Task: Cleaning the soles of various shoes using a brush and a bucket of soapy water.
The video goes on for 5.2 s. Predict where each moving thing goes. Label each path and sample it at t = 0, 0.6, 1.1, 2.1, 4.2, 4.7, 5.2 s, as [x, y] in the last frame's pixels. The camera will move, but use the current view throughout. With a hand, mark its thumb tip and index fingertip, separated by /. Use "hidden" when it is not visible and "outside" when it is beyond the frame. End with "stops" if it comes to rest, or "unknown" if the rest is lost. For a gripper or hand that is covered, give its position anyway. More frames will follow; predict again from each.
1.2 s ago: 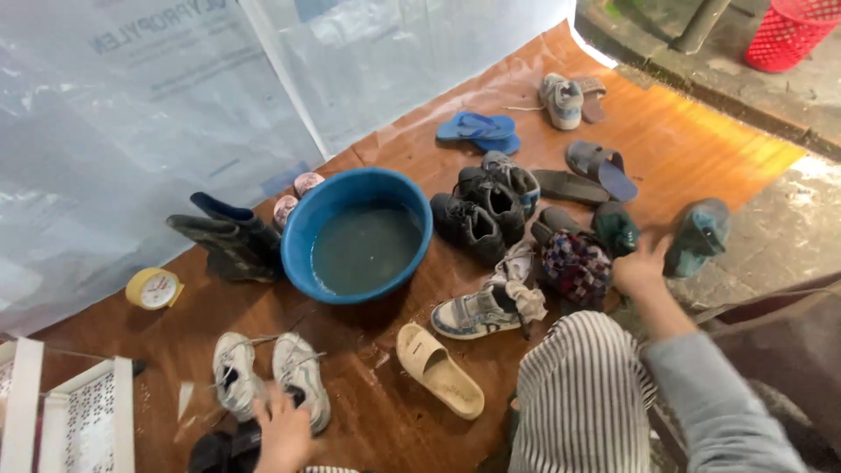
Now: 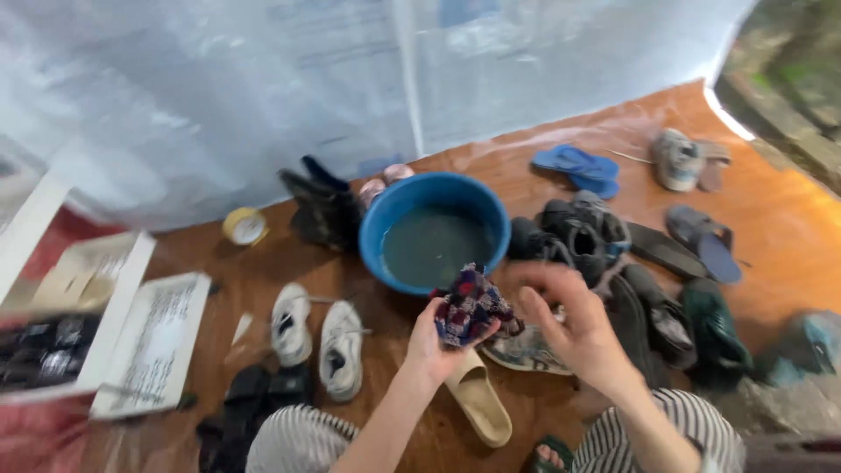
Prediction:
red and blue patterned cloth: [470, 309] [519, 293] [487, 319] [486, 408] [656, 312] [622, 318] [622, 318]
left hand: [449, 301]/[472, 290] [440, 361]/[489, 320] [458, 316]/[483, 286] [478, 391]/[465, 299] [313, 394]/[291, 353] [309, 454]/[292, 430] [325, 469]/[277, 432]
right hand: [521, 317]/[514, 282] [534, 299]/[518, 295] [500, 290]/[490, 295] [476, 383]/[477, 379] [663, 331]/[676, 305] unknown

